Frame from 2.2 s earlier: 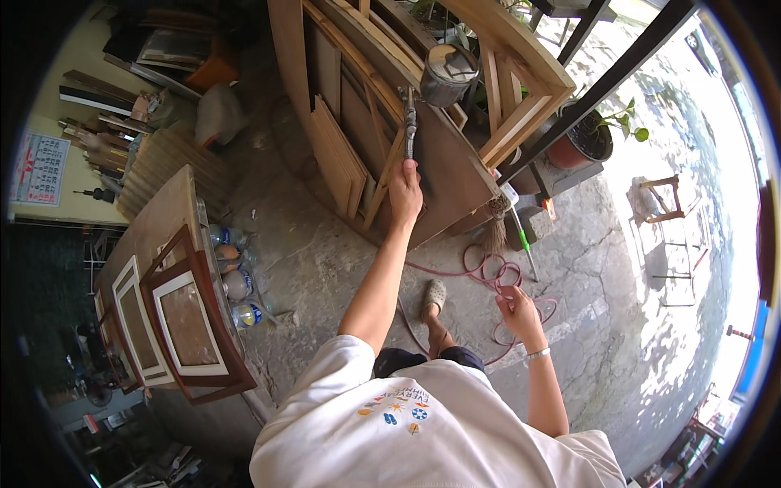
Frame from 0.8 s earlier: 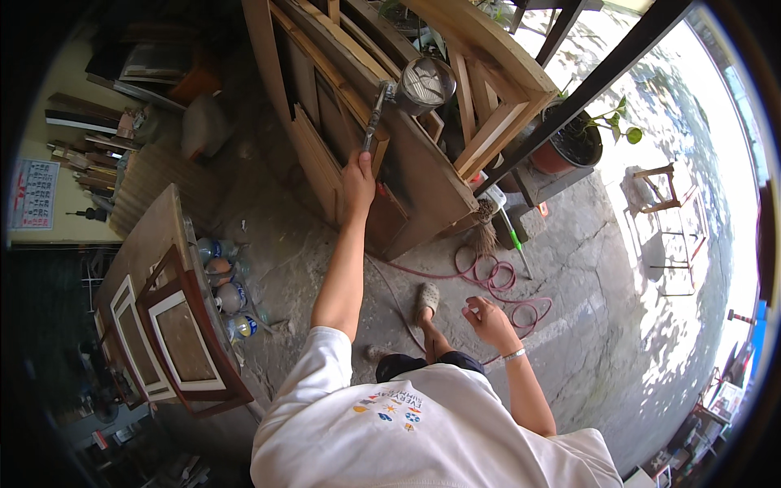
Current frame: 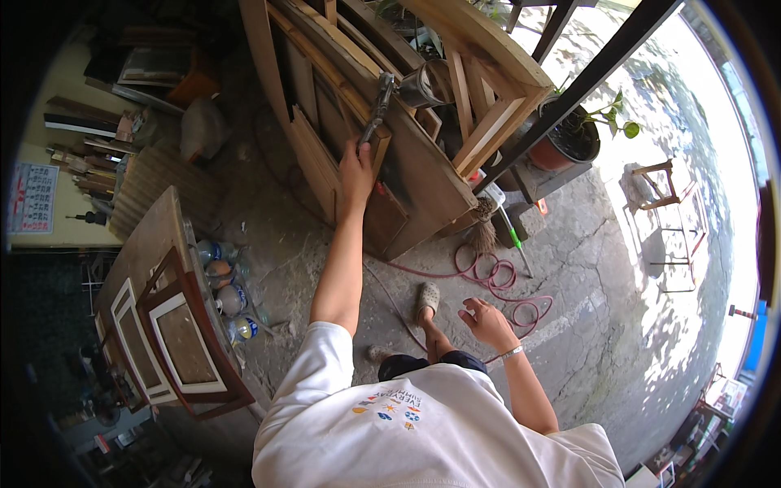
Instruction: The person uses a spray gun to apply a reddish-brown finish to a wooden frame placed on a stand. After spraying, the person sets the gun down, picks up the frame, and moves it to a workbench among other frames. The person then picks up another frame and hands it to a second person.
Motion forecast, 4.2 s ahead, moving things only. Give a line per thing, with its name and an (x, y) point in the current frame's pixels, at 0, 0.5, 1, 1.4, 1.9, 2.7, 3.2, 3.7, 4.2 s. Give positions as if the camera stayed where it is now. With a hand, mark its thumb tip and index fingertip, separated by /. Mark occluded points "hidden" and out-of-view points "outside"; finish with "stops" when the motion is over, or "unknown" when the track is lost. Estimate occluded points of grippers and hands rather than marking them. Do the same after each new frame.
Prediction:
left hand: (368, 143)/(361, 139) (360, 176)/(340, 165) (386, 346)/(384, 343) (362, 379)/(361, 382) (486, 377)/(481, 378) (565, 350)/(554, 349) (685, 265)/(680, 266) (671, 248)/(665, 252) (678, 235)/(677, 236)
right hand: (463, 314)/(468, 307) (465, 322)/(470, 316) (468, 399)/(470, 405) (446, 441)/(445, 440) (529, 428)/(523, 429) (597, 423)/(590, 424) (681, 325)/(676, 326) (708, 229)/(705, 232) (704, 205)/(698, 210)

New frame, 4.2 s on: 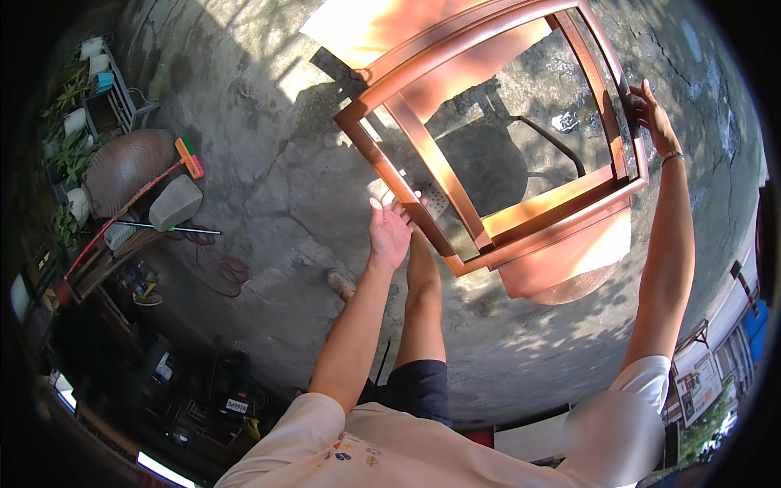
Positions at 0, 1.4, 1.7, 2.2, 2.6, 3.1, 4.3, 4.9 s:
reddish-brown wooden frame: (494, 134) (238, 433) (237, 441) (198, 433) (174, 417) (154, 394) (148, 374) (145, 368)
left hand: (367, 197)/(403, 186) (282, 478)/(273, 458) (294, 475)/(285, 457) (258, 455)/(249, 441) (220, 437)/(213, 424) (189, 424)/(183, 412) (160, 405)/(158, 394) (154, 395)/(153, 385)
right hand: (642, 80)/(624, 88) (156, 425)/(175, 416) (167, 432)/(184, 424) (154, 440)/(167, 436) (138, 438)/(150, 433) (120, 405)/(128, 398) (122, 364)/(129, 359) (122, 357)/(128, 354)

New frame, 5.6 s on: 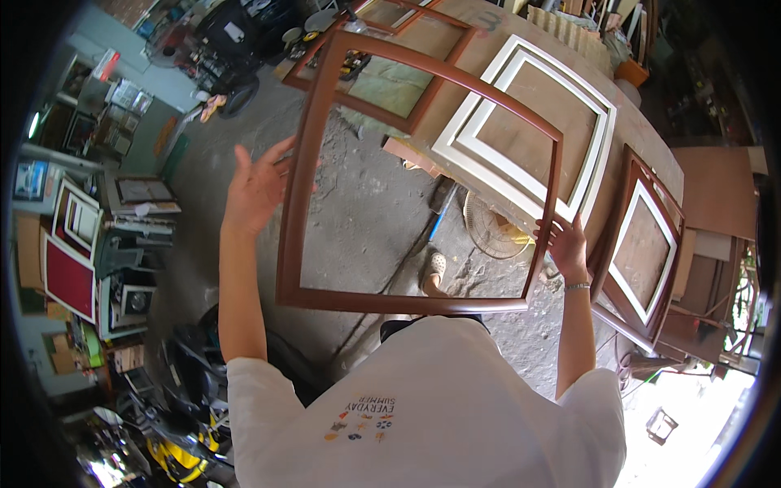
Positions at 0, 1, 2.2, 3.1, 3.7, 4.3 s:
reddish-brown wooden frame: (421, 183) (297, 46) (224, 224) (381, 346) (423, 415) (413, 395)
smaller white wooden frame: (533, 132) (533, 132) (537, 130) (536, 28) (288, 248) (281, 320)
left hand: (233, 146)/(301, 141) outside (156, 204)/(180, 215) (370, 361)/(388, 355) (415, 415)/(431, 407) (443, 421)/(459, 406)
right hand: (580, 213)/(547, 214) (467, 144)/(433, 138) (514, 193)/(525, 179) outside (236, 220)/(265, 230) (255, 307)/(270, 315)

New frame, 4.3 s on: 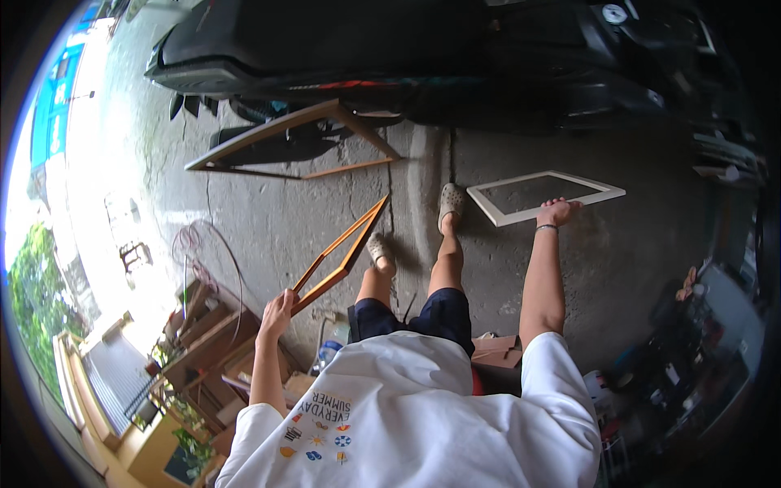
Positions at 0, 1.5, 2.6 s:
reddish-brown wooden frame: (338, 259) (344, 266) (338, 483)
smaller white wooden frame: (543, 195) (523, 149) (498, 216)
left hand: (289, 291)/(295, 301) (297, 319)/(318, 288) outside/(305, 483)
right hand: (583, 205)/(561, 201) (577, 128)/(565, 128) (432, 180)/(446, 180)

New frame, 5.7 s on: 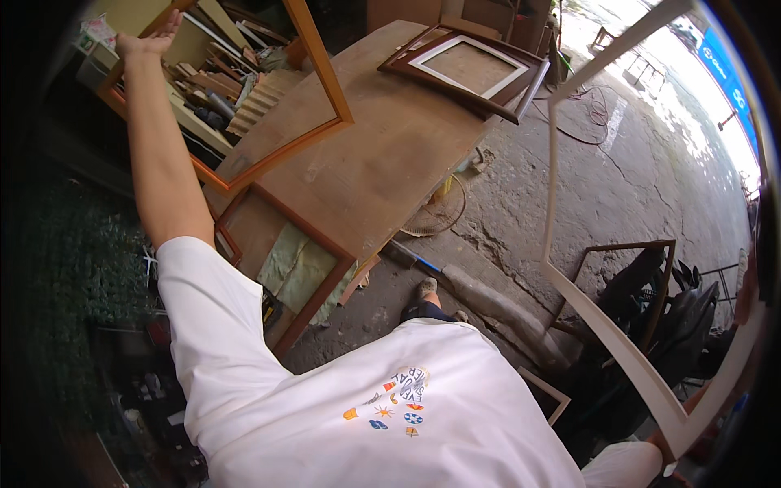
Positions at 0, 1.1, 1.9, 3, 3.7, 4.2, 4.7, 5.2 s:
reddish-brown wooden frame: (226, 79) (388, 155) stops
larger white wooden frame: hidden (615, 324) (564, 347) (548, 408) (495, 438) (469, 472) (470, 480) (479, 474)
left hand: (117, 31)/(148, 20) (383, 193)/(397, 157) (466, 321)/(462, 326) (458, 299)/(450, 304) (509, 425)/(507, 429) outside/(494, 486) (478, 478)/(479, 474) (505, 456)/(505, 452)

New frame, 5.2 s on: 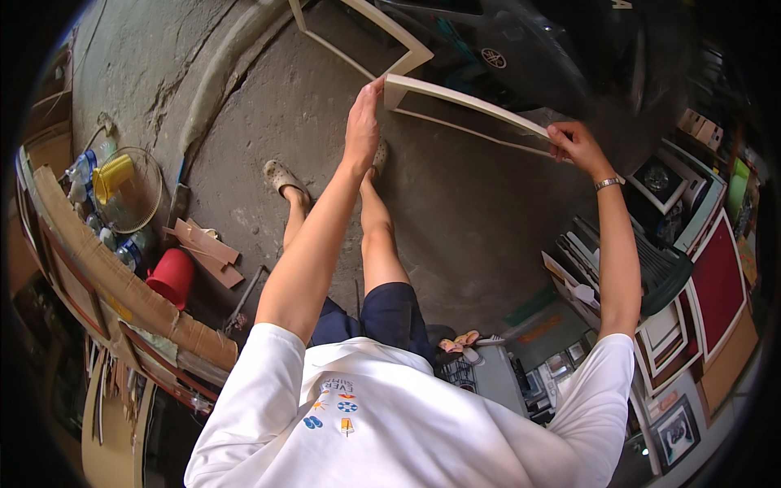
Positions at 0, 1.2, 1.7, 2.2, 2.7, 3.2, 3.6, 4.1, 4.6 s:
smaller white wooden frame: (360, 33) (360, 33) (360, 33) (360, 33) (360, 33) (360, 33) (360, 33) (364, 39) (308, 67)
larger white wooden frame: (470, 118) (489, 115) (482, 133) (473, 145) (475, 145) (472, 152) stops
left hand: (369, 86)/(384, 77) (386, 111)/(394, 109) (311, 223)/(319, 225) (311, 205)/(321, 208) (307, 212)/(315, 217) (313, 204)/(321, 208) (315, 199)/(321, 204) (368, 11)/(376, 20) (322, 72)/(324, 71)
right hand: (547, 126)/(550, 146) (567, 120)/(569, 121) (560, 158)/(561, 148) (544, 191)/(543, 180) (544, 194)/(542, 181) (536, 209)/(536, 196) (535, 213)/(535, 200) (537, 208)/(535, 193) (530, 216)/(528, 201)

